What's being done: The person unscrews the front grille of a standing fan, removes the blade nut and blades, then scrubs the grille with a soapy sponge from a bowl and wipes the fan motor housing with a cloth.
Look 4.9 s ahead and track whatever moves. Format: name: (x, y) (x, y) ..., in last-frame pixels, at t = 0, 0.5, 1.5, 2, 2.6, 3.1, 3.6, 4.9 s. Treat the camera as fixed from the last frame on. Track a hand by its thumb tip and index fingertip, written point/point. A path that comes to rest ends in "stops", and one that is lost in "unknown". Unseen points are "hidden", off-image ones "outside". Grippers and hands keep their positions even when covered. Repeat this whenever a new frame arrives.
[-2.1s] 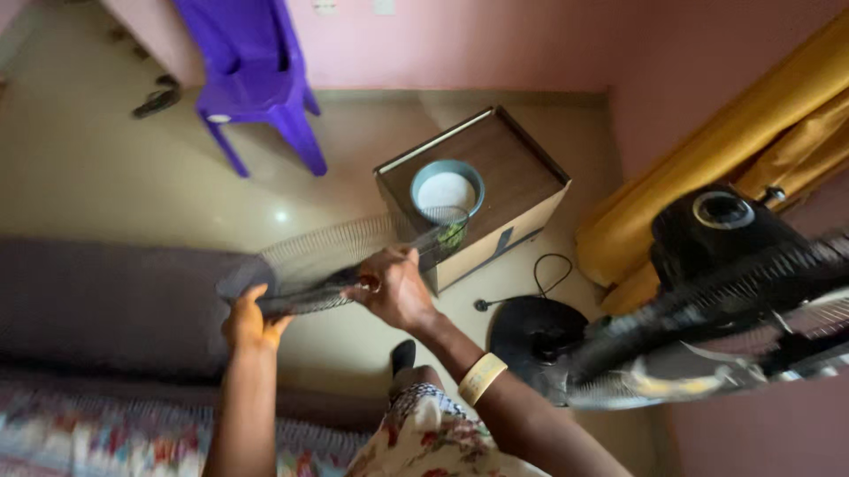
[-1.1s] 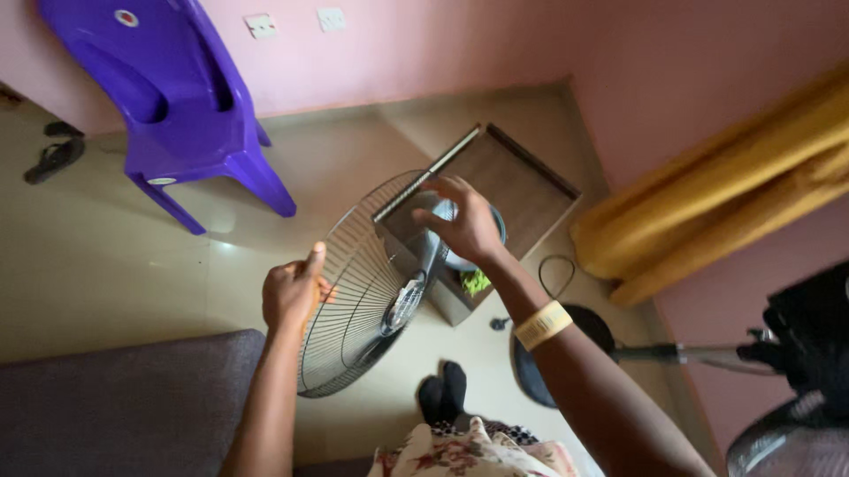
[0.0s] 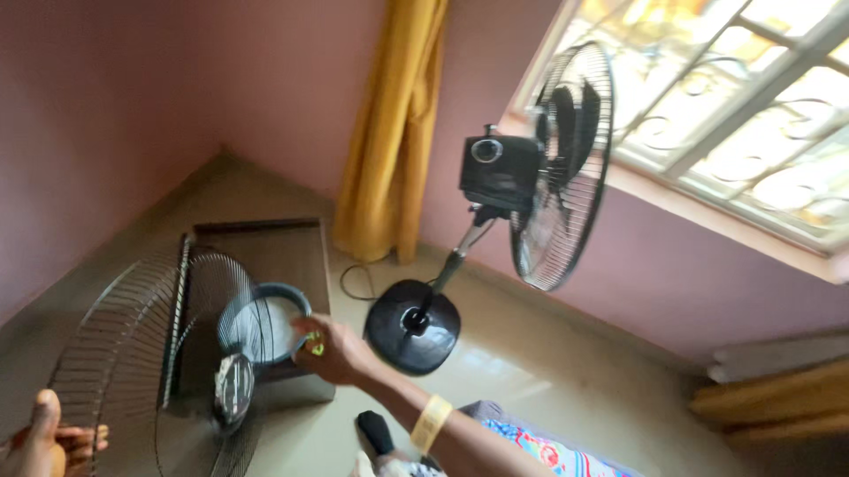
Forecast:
black wire fan grille: (166, 378) (176, 405) (150, 397) (164, 332) (170, 291) (183, 272) (196, 263) (201, 267)
green mesh sponge: (316, 344) (316, 344) (307, 328) (304, 320) (303, 324) (288, 334) (282, 334) (289, 308)
left hand: (62, 367)/(91, 411) (55, 404)/(84, 443) outside (72, 327)/(106, 344) (103, 246)/(123, 267) (138, 208)/(152, 230) (162, 198)/(170, 219) (170, 192)/(178, 214)
right hand: (298, 362)/(298, 326) (311, 363)/(304, 340) (323, 347)/(328, 332) (297, 319)/(302, 306) (302, 319)/(297, 308) (278, 327)/(286, 319) (276, 329)/(281, 307) (270, 281)/(277, 297)

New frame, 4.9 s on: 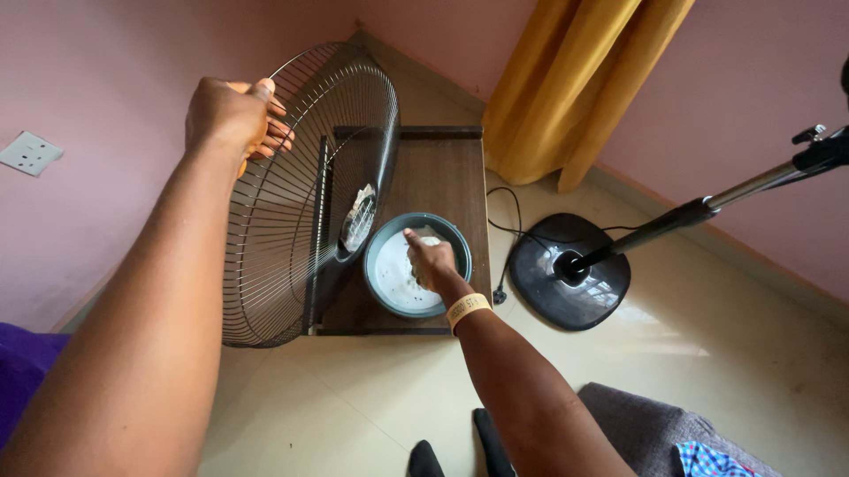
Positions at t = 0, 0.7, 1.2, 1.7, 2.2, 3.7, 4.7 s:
black wire fan grille: (312, 199) (310, 208) (311, 197) (313, 187) (295, 180) (304, 249) (303, 238)
green mesh sponge: (422, 258) (414, 249) (434, 271) (423, 261) (432, 201) (468, 134) (430, 164)
blue-grey plastic bowl: (417, 265) (417, 265) (417, 265) (428, 262) (443, 203) (440, 191) (440, 191)
left hand: (267, 78)/(280, 114) (272, 82)/(284, 120) (268, 83)/(280, 117) (271, 78)/(281, 112) (239, 87)/(257, 118) (250, 156)/(265, 188) (239, 157)/(253, 191)
right hand: (400, 219)/(407, 242) (397, 227)/(401, 217) (422, 268)/(434, 252) (407, 255)/(409, 243) (414, 195)/(411, 195) (448, 141)/(459, 125) (427, 116)/(428, 136)

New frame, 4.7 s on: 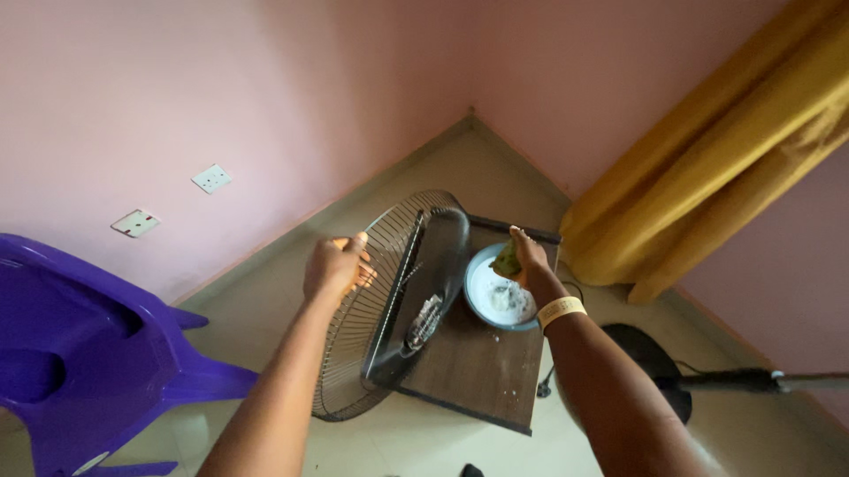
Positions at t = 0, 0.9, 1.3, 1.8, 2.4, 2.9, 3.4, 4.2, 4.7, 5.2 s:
black wire fan grille: (391, 305) (384, 313) (383, 323) (438, 337) (447, 328) (443, 325) (445, 323) (435, 317) (434, 330) (438, 316)
green mesh sponge: (505, 261) (419, 265) (417, 283) (477, 315) (463, 314) (469, 330) (470, 329) (460, 285) (570, 333) (541, 297)
left hand: (364, 235)/(366, 260) (367, 234)/(368, 261) (338, 248)/(344, 280) (404, 267)/(392, 300) (435, 258)/(425, 273) (424, 260)/(427, 257) (426, 302)/(410, 263) (419, 302)/(389, 274) (423, 307)/(369, 297) (408, 301)/(353, 294)
right hand: (512, 223)/(509, 237) (409, 275)/(428, 259) (412, 293)/(429, 272) (462, 316)/(495, 303) (457, 338)/(485, 304) (458, 335)/(481, 319) (464, 335)/(480, 325) (455, 299)/(484, 277) (582, 318)/(580, 320) (539, 290)/(534, 289)

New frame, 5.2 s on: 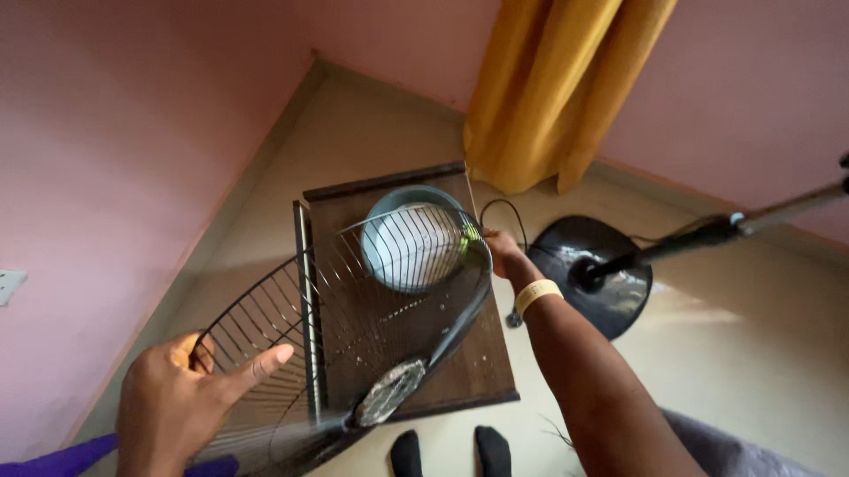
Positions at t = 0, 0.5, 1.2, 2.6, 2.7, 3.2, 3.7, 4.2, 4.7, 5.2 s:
black wire fan grille: (338, 351) (344, 331) (361, 338) (384, 328) (379, 327) (385, 315) (386, 325) (399, 332) (411, 340) (411, 336)
green mesh sponge: (470, 238) (458, 194) (411, 269) (399, 303) (389, 304) (380, 320) (382, 368) (363, 369) (370, 329) (454, 262)
blue-grey plastic bowl: (415, 240) (382, 224) stops
left hand: (284, 357)/(196, 392) (285, 334)/(198, 372) (291, 247)/(278, 281) (354, 317)/(323, 215) (350, 322)/(323, 216) (350, 294)/(329, 201) (371, 294)/(341, 224) (376, 280)/(340, 289) (344, 262)/(350, 239) (388, 281)/(354, 238)
right hand: (464, 233)/(459, 233) (452, 196)/(460, 187) (412, 287)/(420, 254) (404, 325)/(414, 284) (383, 322)/(396, 293) (376, 342)/(385, 316) (370, 383)/(383, 366) (372, 383)/(393, 341) (380, 351)/(376, 321) (464, 265)/(470, 238)

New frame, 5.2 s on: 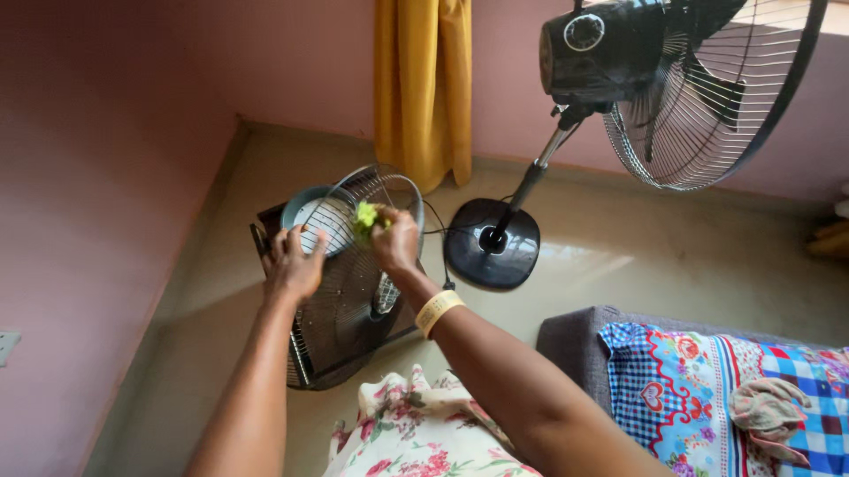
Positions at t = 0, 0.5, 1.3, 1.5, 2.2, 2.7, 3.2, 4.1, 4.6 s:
black wire fan grille: (352, 278) (367, 277) (353, 238) (355, 186) (355, 209) (353, 225) (389, 248) (406, 223) (365, 213)
green mesh sponge: (366, 220) (360, 188) (377, 160) (328, 182) (393, 191) (376, 219) (405, 198) (409, 156) (378, 163)
left hand: (327, 241)/(299, 223) (339, 283)/(311, 246) (292, 179)/(287, 215) (269, 141)/(277, 192) (253, 156)/(271, 211) (254, 176)/(270, 219) (309, 187)/(321, 231) (339, 162)/(336, 215) (243, 144)/(259, 181)
right hand: (372, 219)/(372, 204) (363, 190)/(356, 186) (375, 177)/(375, 154) (329, 208)/(322, 181) (376, 189)/(392, 169) (373, 227)/(373, 197) (405, 210)/(416, 184) (419, 176)/(430, 152) (386, 189)/(397, 146)

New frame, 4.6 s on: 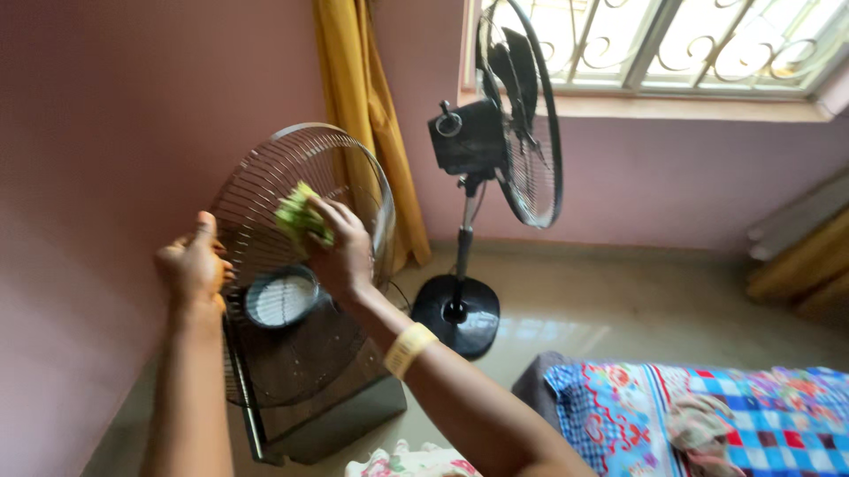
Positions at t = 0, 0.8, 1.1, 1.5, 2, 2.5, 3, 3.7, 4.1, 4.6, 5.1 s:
black wire fan grille: (302, 265) (254, 320) (256, 301) (277, 308) (300, 306) (319, 290) (315, 295) (319, 309) (314, 317) (320, 304) (318, 292)
green mesh sponge: (301, 217) (313, 338) (250, 347) (243, 333) (269, 286) (323, 248) (277, 299) (320, 209) (337, 200) (342, 198) (300, 225)
left hand: (206, 214)/(217, 242) (142, 295)/(173, 318) (137, 293)/(171, 312) (166, 287)/(197, 306) (233, 271)/(232, 303) (227, 272)/(235, 291) (213, 282)/(214, 291) (247, 281)/(247, 330) (243, 286)/(233, 344) (222, 290)/(212, 351) (215, 286)/(229, 329)
right hand: (309, 237)/(314, 204) (309, 346)/(321, 329) (262, 364)/(265, 343) (264, 343)/(266, 327) (292, 307)/(279, 284) (328, 262)/(328, 241) (302, 326)/(285, 298) (320, 223)/(310, 204) (322, 204)/(308, 200) (352, 214)/(345, 194) (305, 246)/(305, 227)

